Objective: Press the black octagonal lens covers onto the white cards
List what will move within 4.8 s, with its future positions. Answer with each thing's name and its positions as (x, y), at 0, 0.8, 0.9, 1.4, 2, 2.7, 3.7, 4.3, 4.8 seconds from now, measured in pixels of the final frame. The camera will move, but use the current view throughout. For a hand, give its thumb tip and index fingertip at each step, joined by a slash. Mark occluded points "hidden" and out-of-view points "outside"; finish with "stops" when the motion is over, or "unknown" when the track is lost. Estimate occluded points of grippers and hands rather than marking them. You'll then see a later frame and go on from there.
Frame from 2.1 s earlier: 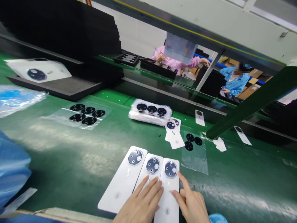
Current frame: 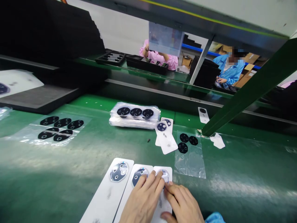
left hand: (152, 189)/(163, 181) (158, 169)/(166, 170) (158, 168)/(166, 170) (161, 173)/(169, 174) (153, 187)/(163, 186) (170, 180)/(175, 180) (131, 184)/(139, 184) (132, 185)/(145, 184) (152, 198)/(156, 199)
right hand: (159, 216)/(162, 192) (158, 215)/(163, 192) (159, 216)/(162, 197) (161, 215)/(160, 200) (162, 214)/(160, 199) (167, 214)/(160, 207) (173, 191)/(166, 194) (175, 182)/(170, 181) (177, 183)/(170, 184)

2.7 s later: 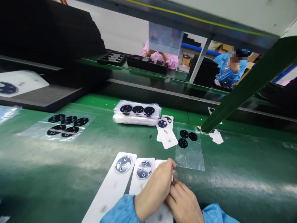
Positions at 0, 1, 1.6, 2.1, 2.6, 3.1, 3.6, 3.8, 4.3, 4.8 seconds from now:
white phone back card: (162, 194) (162, 194) (162, 194) (162, 194) (162, 194) (161, 190) (158, 188) (158, 188) (165, 188) (166, 186)
left hand: (171, 171)/(176, 171) (135, 174)/(143, 174) (136, 175)/(148, 175) (154, 186)/(158, 188) (153, 186)/(158, 188) (146, 187)/(157, 187) (145, 183)/(157, 180) (142, 188)/(158, 177) (139, 214)/(152, 193) (135, 175)/(143, 178)
right hand: (168, 199)/(162, 194) (173, 180)/(167, 183) (176, 173)/(171, 172) (177, 173)/(171, 175) (176, 169)/(170, 169) (169, 173)/(166, 167) (166, 189)/(160, 188) (169, 194)/(163, 189) (177, 192)/(170, 190) (141, 202)/(139, 204)

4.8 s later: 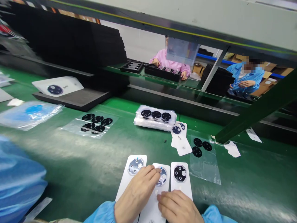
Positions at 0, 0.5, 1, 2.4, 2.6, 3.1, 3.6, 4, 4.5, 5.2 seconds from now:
left hand: (154, 177)/(161, 181) (153, 184)/(163, 177) (153, 170)/(162, 172) (161, 187)/(174, 184) (163, 189)/(173, 192) unknown
right hand: (161, 205)/(158, 207) (162, 202)/(160, 204) (161, 199)/(160, 205) (166, 208)/(164, 214) (167, 208)/(163, 213) (170, 208)/(160, 204) unknown

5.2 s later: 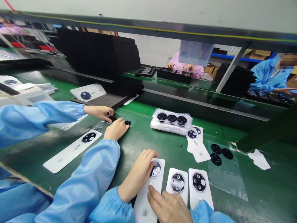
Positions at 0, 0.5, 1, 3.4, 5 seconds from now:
left hand: (152, 162)/(158, 163) (155, 157)/(160, 161) (147, 175)/(159, 175) outside (203, 210)/(201, 212)
right hand: (155, 202)/(149, 193) (154, 200)/(149, 194) (155, 202)/(149, 192) (211, 168)/(205, 162) unknown

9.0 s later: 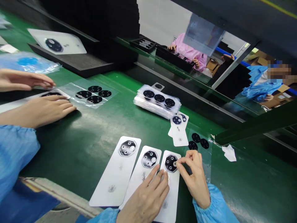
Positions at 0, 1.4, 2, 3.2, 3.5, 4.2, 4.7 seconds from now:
small round lens piece: (175, 164) (174, 166) (174, 164) (172, 158) (170, 160) stops
left hand: (162, 190)/(167, 186) (162, 190)/(167, 183) (164, 188)/(168, 184) (163, 177)/(167, 168) (164, 180)/(167, 171) (162, 180)/(165, 171) (162, 179)/(165, 171)
right hand: (180, 163)/(177, 166) (178, 165)/(173, 168) (180, 162)/(177, 167) (176, 161)/(172, 160) (176, 161)/(169, 161) stops

